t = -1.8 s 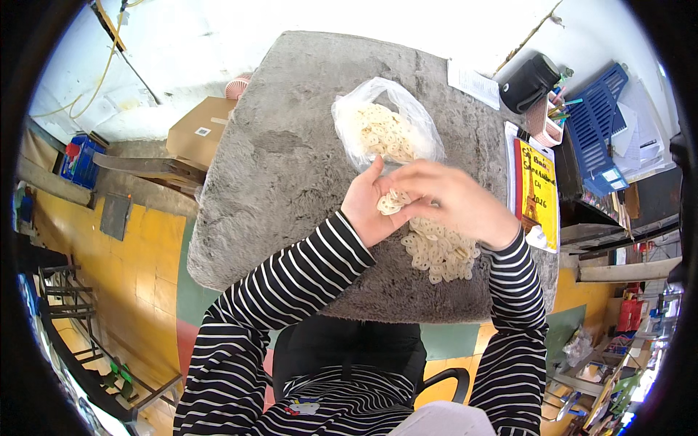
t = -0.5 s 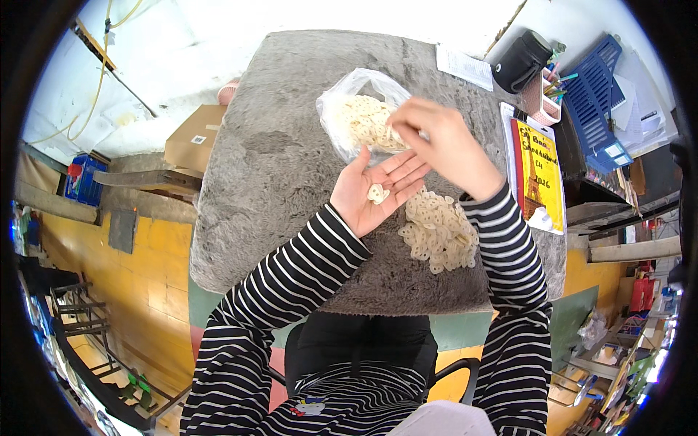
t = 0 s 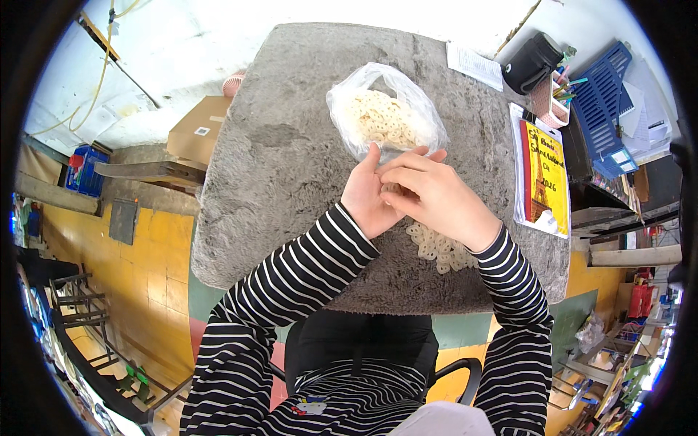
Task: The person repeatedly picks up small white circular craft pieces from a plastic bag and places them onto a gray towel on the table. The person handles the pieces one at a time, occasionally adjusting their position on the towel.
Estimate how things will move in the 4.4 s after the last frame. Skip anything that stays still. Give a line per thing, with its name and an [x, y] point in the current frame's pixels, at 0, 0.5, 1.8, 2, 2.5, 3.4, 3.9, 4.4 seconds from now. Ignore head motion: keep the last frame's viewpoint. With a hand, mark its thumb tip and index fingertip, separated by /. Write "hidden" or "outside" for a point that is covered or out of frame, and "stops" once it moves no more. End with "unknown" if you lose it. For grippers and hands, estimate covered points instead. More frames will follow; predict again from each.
left hand: [374, 142]/[430, 148] [373, 138]/[410, 142] [407, 171]/[438, 185] [404, 162]/[442, 180] [399, 158]/[438, 175] [401, 156]/[442, 167] [389, 155]/[426, 165] [392, 151]/[445, 167]
right hand: [389, 200]/[387, 183] [414, 124]/[419, 117] [435, 207]/[422, 188] [434, 212]/[427, 194] [426, 202]/[420, 190] [435, 159]/[433, 151] [406, 195]/[399, 180] [434, 184]/[427, 175]

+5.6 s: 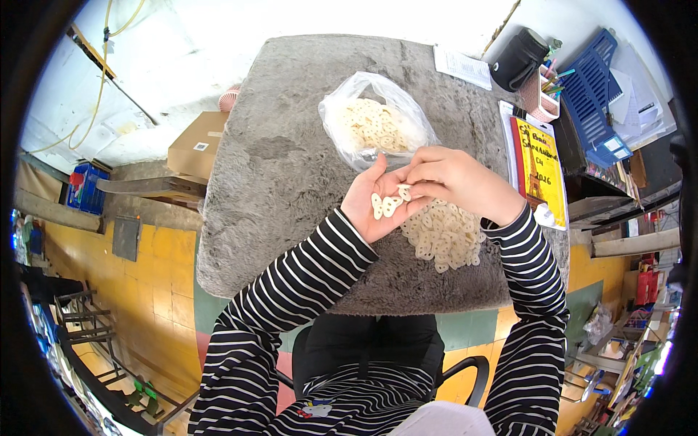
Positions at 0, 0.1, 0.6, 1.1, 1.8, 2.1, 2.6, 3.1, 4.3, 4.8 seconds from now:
handful of small white craft pieces: [388, 204] [388, 204] [385, 201] [379, 203] [377, 202] [378, 203] [379, 202] [360, 155] hidden hidden
left hand: [380, 153]/[429, 165] [381, 153]/[429, 165] [368, 148]/[420, 157] [371, 149]/[428, 159] [368, 151]/[427, 160] [369, 149]/[424, 153] [370, 150]/[422, 158] [352, 129]/[371, 111] [382, 138]/[401, 128] [404, 163]/[423, 169]
right hand: [417, 194]/[412, 183] [416, 188]/[412, 178] [396, 182]/[386, 165] [399, 206]/[387, 194] [392, 212]/[384, 199] [404, 183]/[394, 174] [384, 207]/[364, 182] [403, 114]/[399, 97] [418, 229]/[416, 201] [438, 197]/[443, 189]

